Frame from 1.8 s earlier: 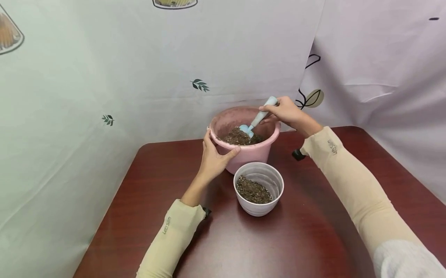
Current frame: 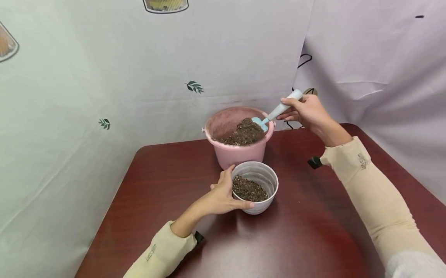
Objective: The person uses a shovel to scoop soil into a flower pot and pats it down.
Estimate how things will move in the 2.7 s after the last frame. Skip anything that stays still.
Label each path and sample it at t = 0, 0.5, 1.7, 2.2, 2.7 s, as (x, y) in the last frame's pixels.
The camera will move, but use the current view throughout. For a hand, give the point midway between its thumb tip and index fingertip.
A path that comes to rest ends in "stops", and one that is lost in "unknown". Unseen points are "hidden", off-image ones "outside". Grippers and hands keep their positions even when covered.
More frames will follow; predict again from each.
light blue hand shovel: (272, 116) (273, 150) (268, 155) (271, 149) (277, 123)
left hand: (241, 184) (242, 185) (241, 185) (237, 180) (216, 151)
right hand: (280, 101) (280, 133) (274, 146) (280, 135) (291, 106)

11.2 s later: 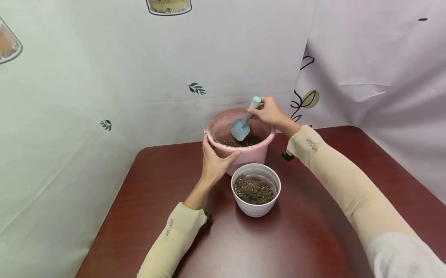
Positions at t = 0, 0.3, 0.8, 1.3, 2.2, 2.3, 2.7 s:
light blue hand shovel: (247, 118) (242, 126) (241, 128) (241, 128) (241, 128) (241, 129) (245, 126)
right hand: (246, 108) (240, 118) (239, 122) (238, 120) (239, 118) (240, 118) (248, 112)

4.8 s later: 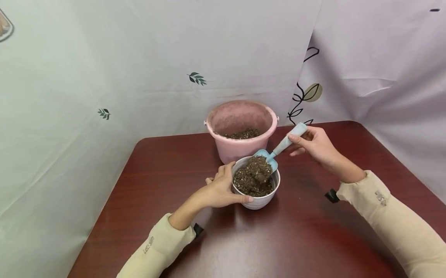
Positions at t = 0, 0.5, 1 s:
light blue hand shovel: (275, 151) (273, 150) (275, 142)
left hand: (242, 181) (241, 180) (229, 161)
right hand: (288, 137) (285, 138) (290, 126)

